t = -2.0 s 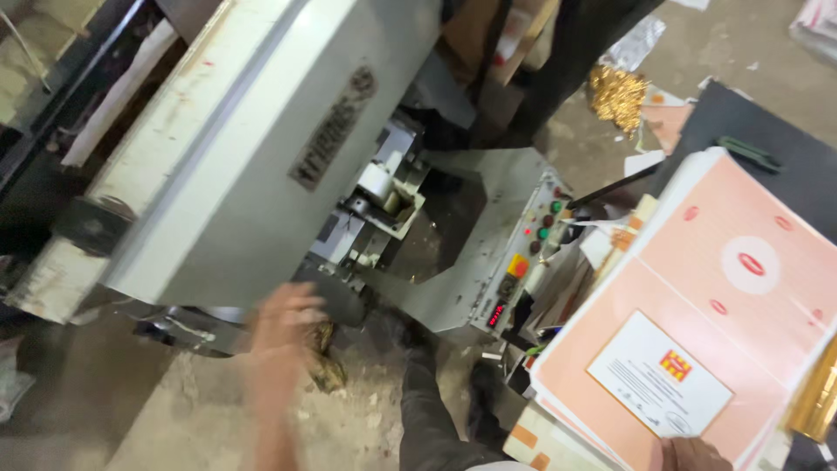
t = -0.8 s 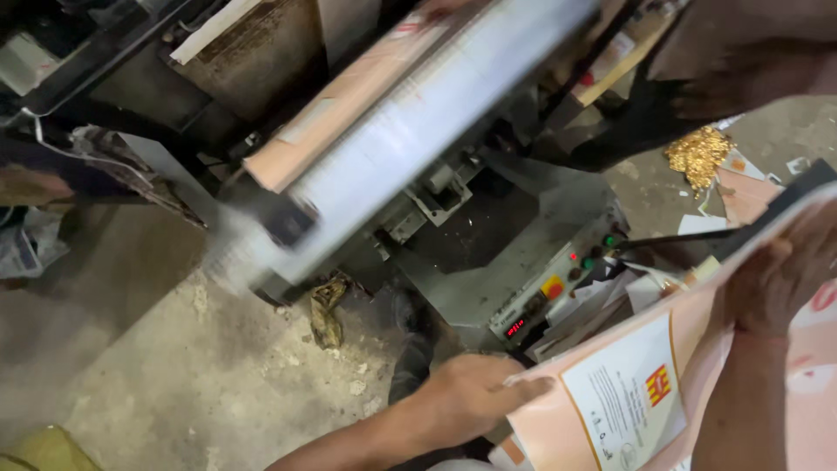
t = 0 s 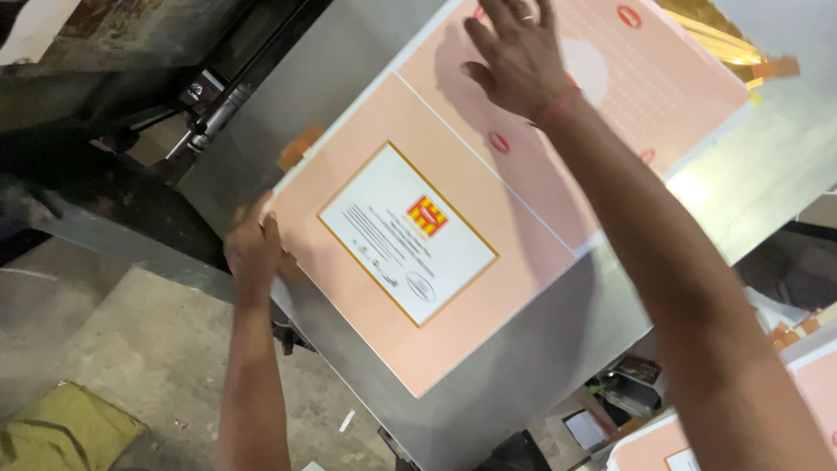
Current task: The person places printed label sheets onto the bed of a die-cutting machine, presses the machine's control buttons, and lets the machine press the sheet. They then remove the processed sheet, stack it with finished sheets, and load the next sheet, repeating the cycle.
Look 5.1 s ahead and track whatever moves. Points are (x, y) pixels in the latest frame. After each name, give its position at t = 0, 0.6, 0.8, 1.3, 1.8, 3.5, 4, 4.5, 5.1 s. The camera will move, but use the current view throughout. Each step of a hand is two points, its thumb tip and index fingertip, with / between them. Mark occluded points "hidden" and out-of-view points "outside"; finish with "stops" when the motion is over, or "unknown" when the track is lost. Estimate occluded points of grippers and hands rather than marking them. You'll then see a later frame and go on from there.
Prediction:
pink printed label sheet: (494, 170) hidden hidden hidden (244, 270) hidden hidden hidden hidden
pink printed label sheet: (800, 412) (800, 412) (800, 412) (787, 415) (814, 425) hidden hidden hidden outside
pink printed label sheet: hidden hidden hidden hidden outside outside outside outside (681, 225)
left hand: (273, 204)/(270, 178) (191, 375)/(194, 344) (498, 368)/(508, 353) (603, 394)/(612, 362) outside (491, 364)/(499, 340) (593, 378)/(606, 349) outside (383, 226)/(392, 204)
right hand: (452, 58)/(462, 10) (651, 436)/(652, 428) outside (616, 430)/(628, 428) outside (664, 412)/(665, 405) (671, 381)/(672, 377) (832, 361)/outside (588, 96)/(616, 29)

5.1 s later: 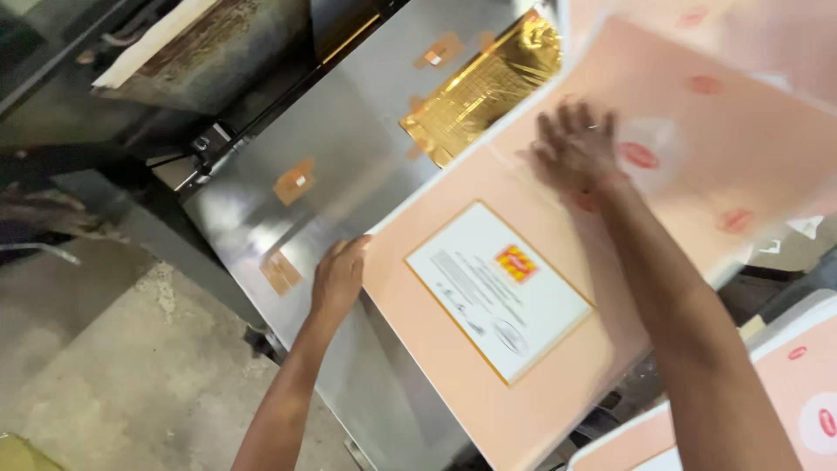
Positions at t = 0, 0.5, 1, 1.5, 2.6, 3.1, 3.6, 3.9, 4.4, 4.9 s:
pink printed label sheet: (575, 222) (433, 177) hidden hidden (583, 45) hidden hidden hidden hidden hidden
pink printed label sheet: (791, 412) (791, 412) (791, 412) (754, 469) (643, 253) (451, 207) (367, 112) stops
pink printed label sheet: hidden hidden hidden hidden (753, 450) (753, 450) (753, 450) (753, 450) (745, 458) outside
left hand: (358, 254)/(367, 234) (254, 222)/(249, 204) (165, 279)/(181, 252) (551, 416)/(551, 368) (377, 290)/(391, 267) (271, 247)/(274, 228) (162, 209)/(168, 184) (445, 376)/(456, 359) (557, 419)/(567, 385) outside
right hand: (525, 147)/(542, 99) (468, 155)/(477, 133) (634, 394)/(635, 396) (625, 415)/(629, 414) (614, 151)/(657, 84) (439, 146)/(448, 120) (650, 342)/(653, 350) (619, 445)/(618, 440) (631, 412)/(629, 410) (766, 393)/(813, 382)

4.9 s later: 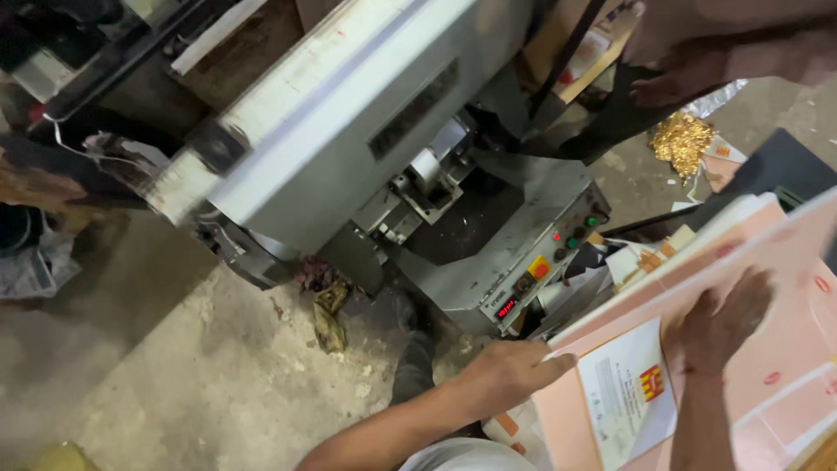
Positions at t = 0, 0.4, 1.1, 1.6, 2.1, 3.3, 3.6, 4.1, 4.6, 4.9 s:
pink printed label sheet: (713, 360) (570, 168) (402, 158) hidden hidden (592, 27) hidden hidden hidden hidden
pink printed label sheet: hidden (697, 382) (697, 382) (697, 382) (713, 372) (505, 175) (431, 176) (351, 121) stops
left hand: (541, 373)/(565, 358) (366, 238)/(374, 216) (270, 203)/(268, 190) (236, 220)/(225, 196) (542, 378)/(536, 330) (351, 222)/(356, 206) (294, 226)/(296, 209) (220, 177)/(220, 162) (497, 339)/(500, 304) (533, 368)/(532, 327)
right hand: (706, 286)/(746, 268) (531, 79)/(561, 23) (448, 127)/(453, 118) (611, 340)/(604, 338) (607, 364)/(606, 360) (459, 120)/(469, 88) (393, 122)/(398, 101) (598, 230)/(602, 239) (577, 388)/(579, 386) (592, 353)/(592, 352)

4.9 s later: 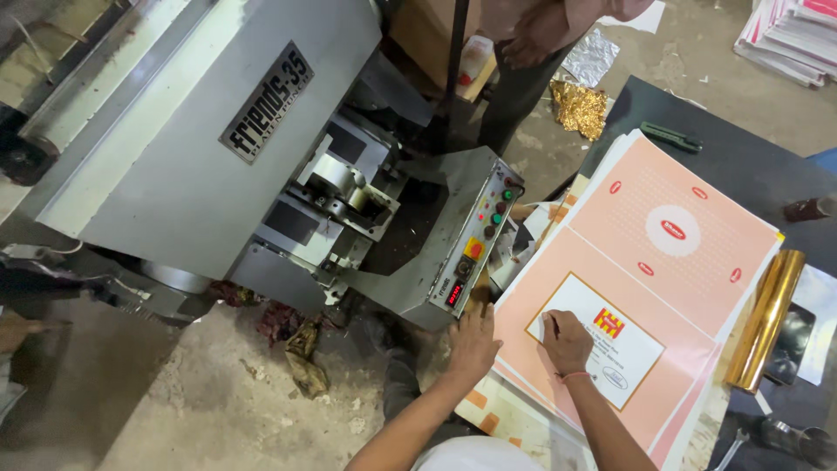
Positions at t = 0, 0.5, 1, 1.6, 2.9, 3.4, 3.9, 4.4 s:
pink printed label sheet: (637, 288) (621, 281) (441, 139) (326, 186) hidden hidden (408, 39) hidden
pink printed label sheet: hidden hidden (542, 219) (542, 219) (632, 290) (587, 246) (408, 176) (332, 185)
left hand: (500, 344)/(488, 304) (499, 339)/(514, 317) (286, 247)/(290, 229) (211, 269)/(207, 255) (494, 339)/(489, 308) (413, 327)/(430, 294) (278, 254)/(281, 240) (208, 260)/(203, 249)
right hand: (546, 311)/(547, 311) (608, 239)/(624, 220) (383, 91)/(385, 42) (321, 151)/(319, 133) (547, 314)/(548, 306) (590, 152)/(621, 110) (357, 132)/(358, 104) (320, 134)/(318, 111)

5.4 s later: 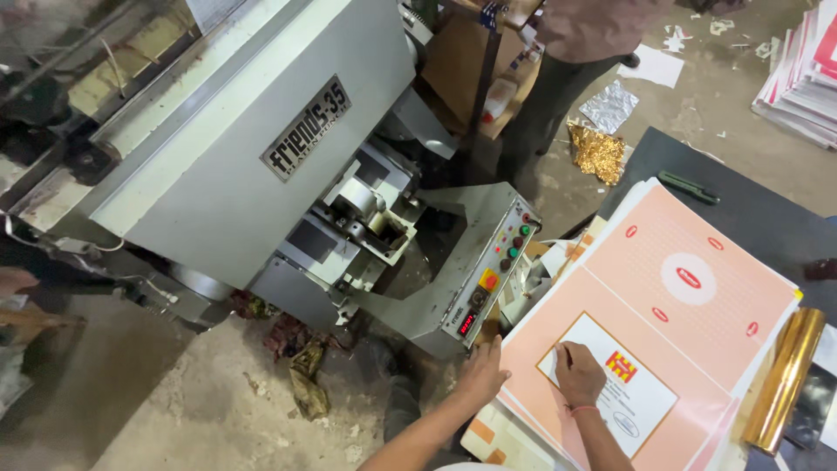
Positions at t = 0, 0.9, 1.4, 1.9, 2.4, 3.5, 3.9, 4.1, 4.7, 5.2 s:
pink printed label sheet: (647, 334) (546, 235) (383, 207) (315, 188) hidden (361, 54) (361, 54) (361, 54) hidden hidden
pink printed label sheet: hidden (626, 306) (626, 306) (626, 306) (626, 306) (555, 262) (418, 185) (382, 196) (288, 154) (288, 154)
left hand: (509, 379)/(495, 336) (356, 324)/(367, 296) (273, 281)/(277, 265) (211, 261)/(198, 248) (386, 315)/(387, 298) (417, 345)/(430, 322) (302, 265)/(307, 248) (284, 278)/(287, 264) (199, 250)/(188, 235) (450, 350)/(444, 311)
right hand: (561, 343)/(563, 345) (525, 143)/(547, 97) (347, 177)/(353, 157) (453, 187)/(461, 190) (556, 384)/(560, 380) (584, 197)/(614, 160) (398, 160)/(403, 133) (360, 174)/(369, 153) (492, 195)/(501, 197) (553, 379)/(555, 375)

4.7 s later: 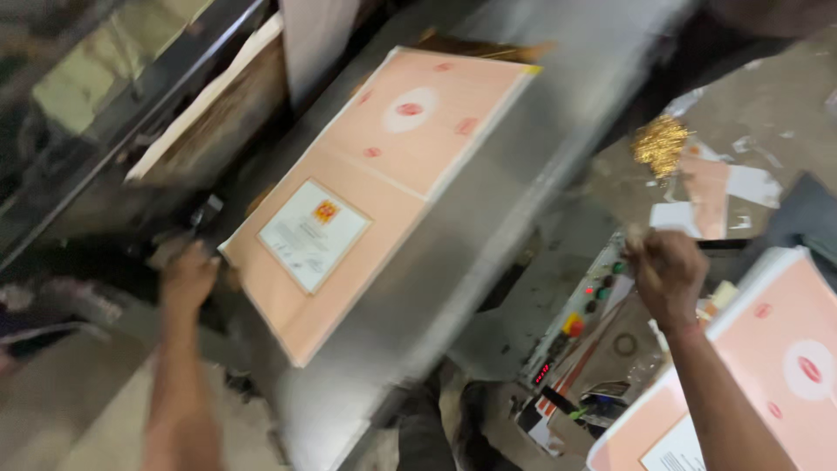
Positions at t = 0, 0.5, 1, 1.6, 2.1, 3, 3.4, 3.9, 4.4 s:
pink printed label sheet: (758, 412) (758, 412) (753, 423) (764, 431) (487, 231) hidden hidden hidden (418, 174)
pink printed label sheet: hidden hidden hidden (766, 422) (766, 422) (766, 422) (766, 422) (744, 419) (735, 370)
left hand: (225, 252)/(206, 228) (543, 413)/(539, 367) (577, 419)/(575, 381) (577, 464)/(598, 448) (335, 284)/(339, 265) (204, 301)/(190, 274) (577, 433)/(562, 373) (589, 431)/(601, 395) (508, 443)/(532, 414)
right hand: (630, 246)/(643, 251) (628, 429)/(630, 425) (644, 390)/(646, 387) (753, 305)/(795, 272) (445, 175)/(452, 143) (670, 378)/(670, 374) (659, 393)/(660, 394) (669, 380)/(667, 379) (741, 259)/(806, 210)

